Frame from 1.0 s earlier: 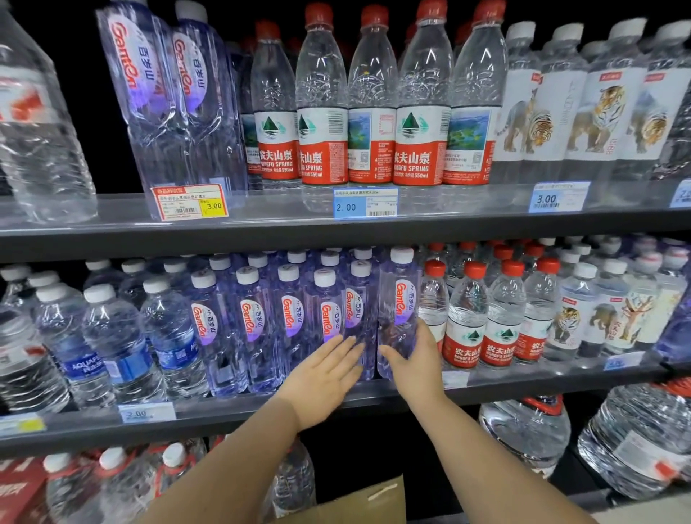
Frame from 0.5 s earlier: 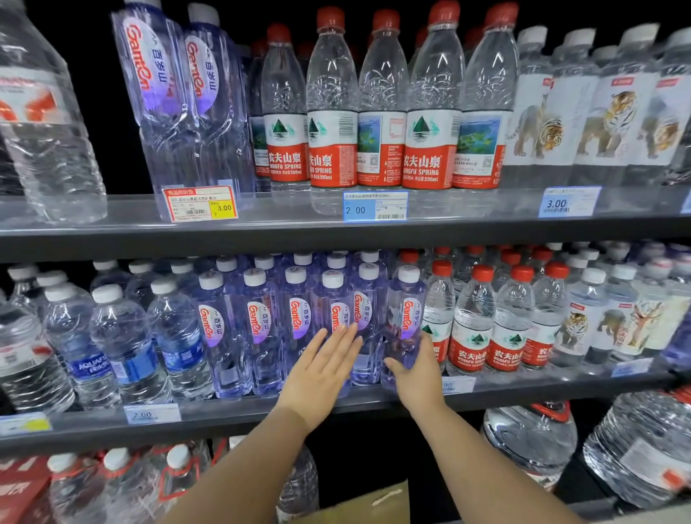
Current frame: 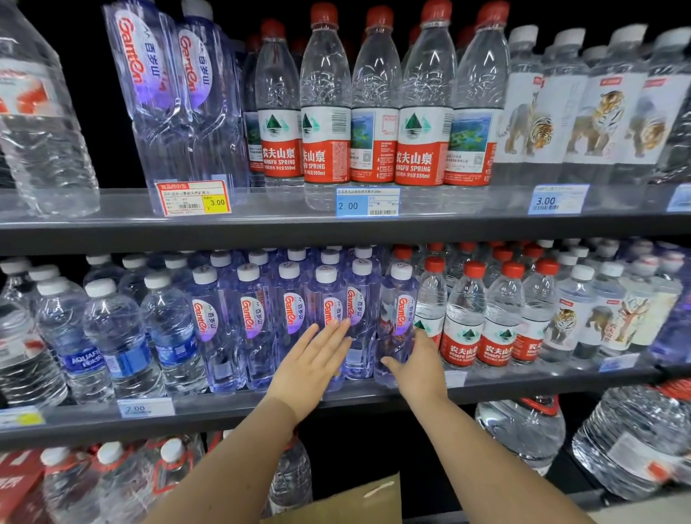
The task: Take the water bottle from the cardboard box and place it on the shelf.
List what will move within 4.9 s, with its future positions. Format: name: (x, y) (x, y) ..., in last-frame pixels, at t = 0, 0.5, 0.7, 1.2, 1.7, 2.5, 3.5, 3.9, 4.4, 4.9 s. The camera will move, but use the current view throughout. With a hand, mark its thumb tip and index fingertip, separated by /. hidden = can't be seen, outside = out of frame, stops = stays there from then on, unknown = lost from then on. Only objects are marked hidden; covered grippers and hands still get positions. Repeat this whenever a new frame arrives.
left hand: (316, 366)/(342, 327) (319, 365)/(340, 330) (316, 365)/(340, 331) (302, 373)/(324, 344) (116, 449)/(102, 411) outside outside outside unknown
right hand: (382, 358)/(402, 335) (388, 351)/(408, 333) (390, 349)/(404, 337) (373, 353)/(382, 332) (208, 463)/(218, 408) outside outside outside outside outside/(269, 511)

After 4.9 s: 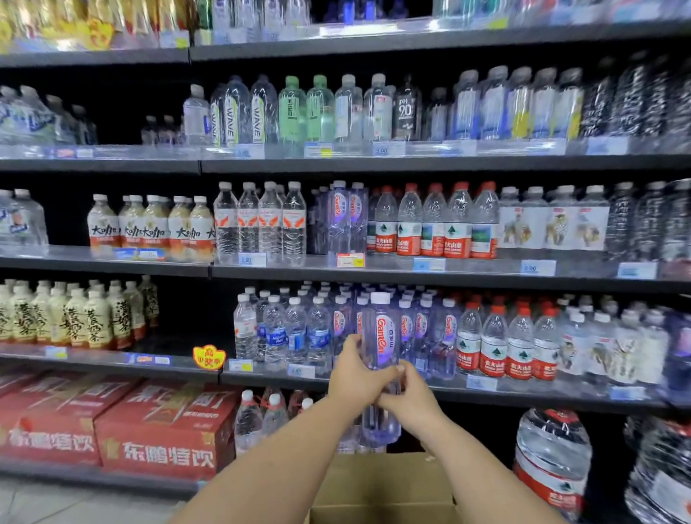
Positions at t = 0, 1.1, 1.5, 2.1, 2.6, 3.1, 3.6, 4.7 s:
purple Ganten water bottle: (380, 367) (353, 340) (351, 340) (348, 336) (340, 334) (321, 319) stops
blue-label Aquafina water bottle: (318, 335) (318, 335) (318, 332) (314, 331) (307, 327) (303, 317) stops
left hand: (403, 367)/(361, 335) (326, 366)/(333, 348) (326, 367)/(331, 347) (325, 367)/(327, 344) (321, 356)/(320, 349) (334, 331)/(325, 318) (333, 331)/(317, 316) (328, 334)/(315, 320)
right hand: (367, 394)/(390, 361) (343, 363)/(362, 345) (339, 362)/(360, 346) (338, 358)/(356, 341) (330, 357)/(348, 340) (321, 348)/(334, 328) (344, 344)/(345, 332) (344, 348)/(342, 338)

